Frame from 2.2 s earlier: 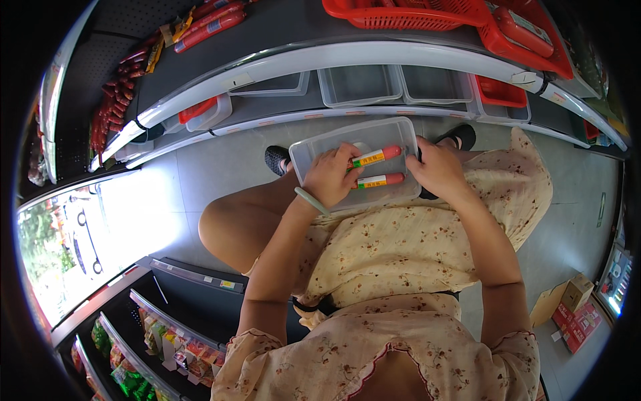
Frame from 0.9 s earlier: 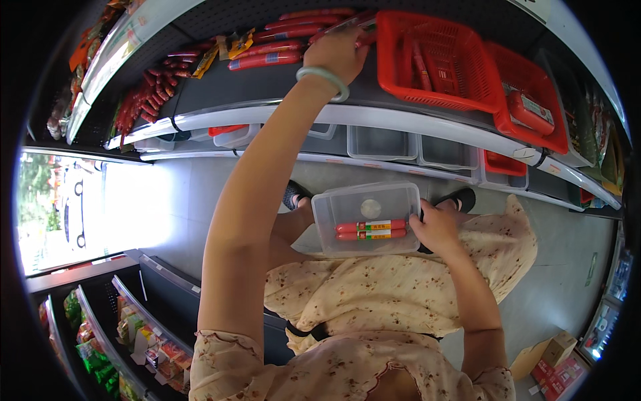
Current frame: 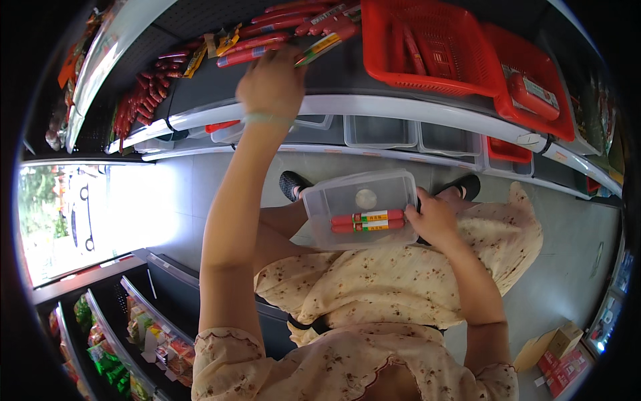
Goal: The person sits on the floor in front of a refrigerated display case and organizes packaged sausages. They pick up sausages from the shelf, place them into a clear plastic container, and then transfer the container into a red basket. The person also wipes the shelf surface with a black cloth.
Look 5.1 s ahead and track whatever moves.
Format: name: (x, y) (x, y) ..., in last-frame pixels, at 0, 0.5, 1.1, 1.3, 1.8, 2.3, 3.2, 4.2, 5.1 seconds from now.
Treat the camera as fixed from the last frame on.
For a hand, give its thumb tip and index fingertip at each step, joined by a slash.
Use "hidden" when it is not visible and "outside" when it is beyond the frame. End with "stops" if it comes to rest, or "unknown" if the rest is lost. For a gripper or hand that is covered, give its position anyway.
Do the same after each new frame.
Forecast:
red sausage with yellow label: (322, 46) (369, 207) (370, 208) (371, 207) (365, 205) (366, 209) hidden (372, 207) (370, 209)
left hand: (301, 67)/(294, 55) (345, 213)/(347, 203) (350, 215)/(354, 206) (351, 217)/(356, 206) (330, 46)/(335, 35) (355, 17)/outside (332, 208)/(334, 195) (355, 207)/(360, 194) (323, 23)/(307, 22)

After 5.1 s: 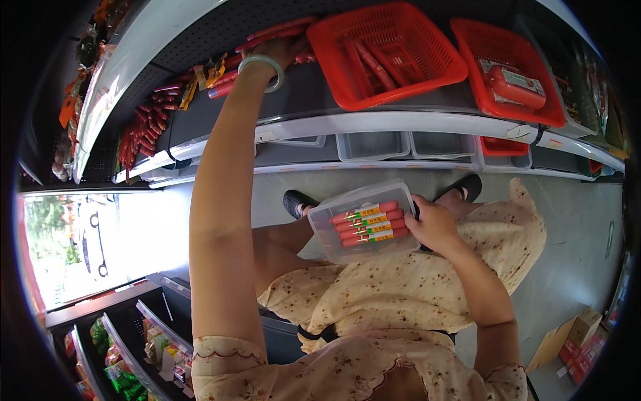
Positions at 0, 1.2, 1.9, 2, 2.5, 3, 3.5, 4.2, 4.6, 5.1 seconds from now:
red sausage with yellow label: hidden (336, 204) (365, 205) (364, 207) (362, 212) (362, 202) (362, 205) (362, 202) (365, 197) (366, 191)
red sausage with yellow label: hidden hidden hidden hidden hidden hidden (301, 32) (271, 101) (373, 223) (376, 220)
left hand: (303, 43)/(288, 43) (357, 227)/(357, 209) (372, 222)/(375, 217) (368, 229)/(371, 219) (349, 225)/(354, 211) (308, 73)/(297, 52) (312, 62)/(302, 47) (253, 125)/(262, 131) (346, 238)/(350, 220) (362, 240)/(365, 229)

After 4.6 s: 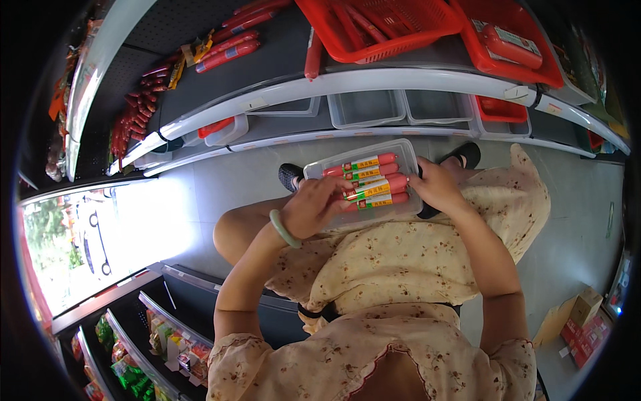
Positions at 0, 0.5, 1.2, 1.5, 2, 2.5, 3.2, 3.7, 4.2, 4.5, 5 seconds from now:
clear plastic container with round sticker: (363, 182) (365, 179) (365, 179) (364, 184) (365, 183) (368, 179) (382, 174) (381, 54) (413, 1) (405, 2) (404, 8)
red sausage with yellow label: (361, 164) (362, 159) (361, 161) (359, 164) (362, 163) (364, 158) (377, 153) (391, 42) (441, 11) (424, 5) (421, 14)
red sausage with yellow label: (314, 46) (314, 46) (314, 46) (269, 36) (359, 176) (366, 169) (376, 168) hidden hidden hidden hidden
red slotted plastic basket: (379, 21) (379, 21) (379, 21) (379, 21) (379, 21) (379, 21) (360, 4) (201, 85) (232, 85) (234, 84) (244, 80)
black cloth: (428, 211) (430, 207) (430, 208) (430, 209) (429, 209) (431, 207) (448, 223) (445, 173) (395, 71) (409, 83) (401, 90)
left hand: (342, 206)/(346, 188) (360, 210)/(362, 197) (283, 80)/(267, 69) (255, 58)/(244, 57) (331, 188)/(337, 175) (361, 205)/(364, 182) (329, 31)/(327, 25) (202, 124)/(193, 116) (230, 128)/(217, 114) (229, 127)/(215, 114) (233, 120)/(224, 109)
right hand: (410, 176)/(410, 164) (414, 172)/(416, 161) (412, 174)/(415, 158) (411, 176)/(414, 158) (411, 176)/(413, 163) (414, 173)/(418, 158) (437, 184)/(434, 173) (448, 108)/(432, 107) (416, 30)/(410, 27) (403, 40)/(397, 38) (408, 42)/(398, 35)

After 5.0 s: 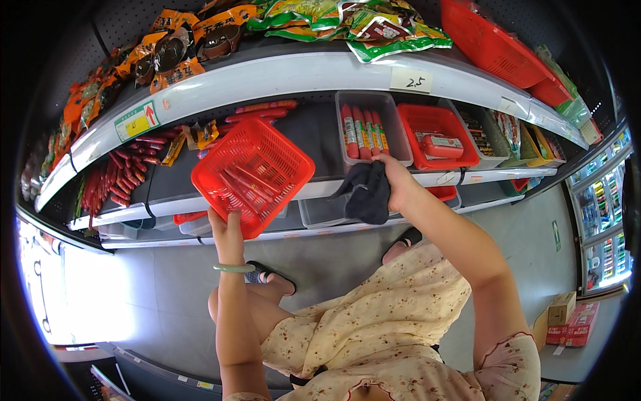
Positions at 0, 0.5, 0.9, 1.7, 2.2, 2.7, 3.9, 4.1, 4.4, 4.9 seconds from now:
red slotted plastic basket: (252, 175) (295, 146) (292, 133) stops
black cloth: (367, 191) (380, 247) (389, 272) (422, 214) (429, 213) (418, 221) (348, 269) (337, 257) (301, 247) (300, 241)
left hand: (234, 208)/(223, 197) (258, 159)/(259, 157) (251, 143)/(247, 140) (277, 222)/(279, 215) (302, 226)/(300, 219) (301, 253)/(294, 245) (357, 313)/(355, 306) (352, 313)/(349, 307) (345, 309)/(340, 304) (307, 316)/(304, 312)
right hand: (373, 156)/(366, 151) (383, 214)/(372, 225) (390, 245)/(383, 255) (424, 205)/(421, 203) (423, 195)/(429, 179) (407, 200)/(406, 189) (337, 253)/(333, 250) (316, 251)/(312, 248) (295, 233)/(282, 219) (283, 218)/(287, 207)

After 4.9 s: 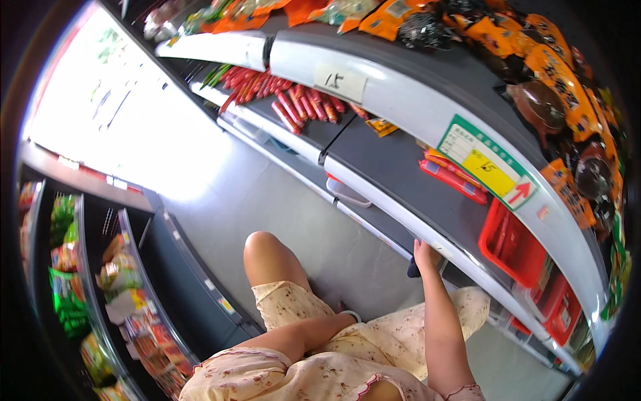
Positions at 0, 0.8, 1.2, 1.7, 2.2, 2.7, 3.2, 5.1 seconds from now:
black cloth: (414, 268) (388, 277) (370, 284) (387, 281) (399, 274) (392, 270) (394, 277) (405, 297)
empty clear plastic container: (407, 233) (390, 236) (389, 244) (389, 242) (393, 244) (406, 255) (398, 251) (385, 269)
left hand: (362, 323)/(361, 316) (379, 246)/(374, 243) (370, 224)/(368, 217) (359, 207)/(358, 209) (369, 232)/(370, 230) (384, 241)/(392, 252) (379, 244)/(379, 253) (340, 270)/(342, 252)
right hand: (416, 239)/(426, 231) (380, 275)/(384, 268) (369, 286)/(376, 279) (381, 283)/(391, 281) (413, 266)/(410, 259) (375, 287)/(379, 278) (385, 290)/(385, 279) (407, 283)/(406, 281)

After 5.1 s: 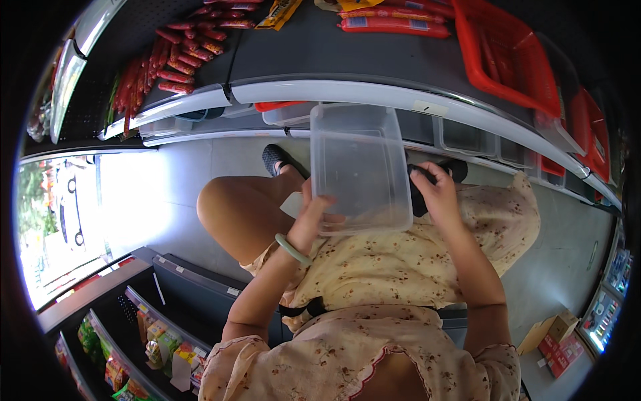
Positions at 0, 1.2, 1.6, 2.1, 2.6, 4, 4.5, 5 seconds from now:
black cloth: (420, 190) (376, 189) (402, 196) (397, 170) (366, 236) (409, 208) (399, 210) (401, 207)
empty clear plastic container: (360, 169) (400, 190) (399, 206) (396, 209) (386, 206) (378, 131) stops
left hand: (329, 201)/(322, 179) (366, 238)/(354, 194) (361, 246)/(357, 197) (369, 234)/(357, 194) (363, 228)/(348, 199) (394, 123)/(384, 134) (371, 8)/outside (383, 17)/outside
right hand: (412, 173)/(411, 172) (382, 213)/(383, 200) (396, 208)/(402, 194) (391, 194)/(388, 179) (366, 253)/(364, 248) (402, 188)/(396, 192) (390, 189)/(386, 197) (392, 185)/(386, 191)

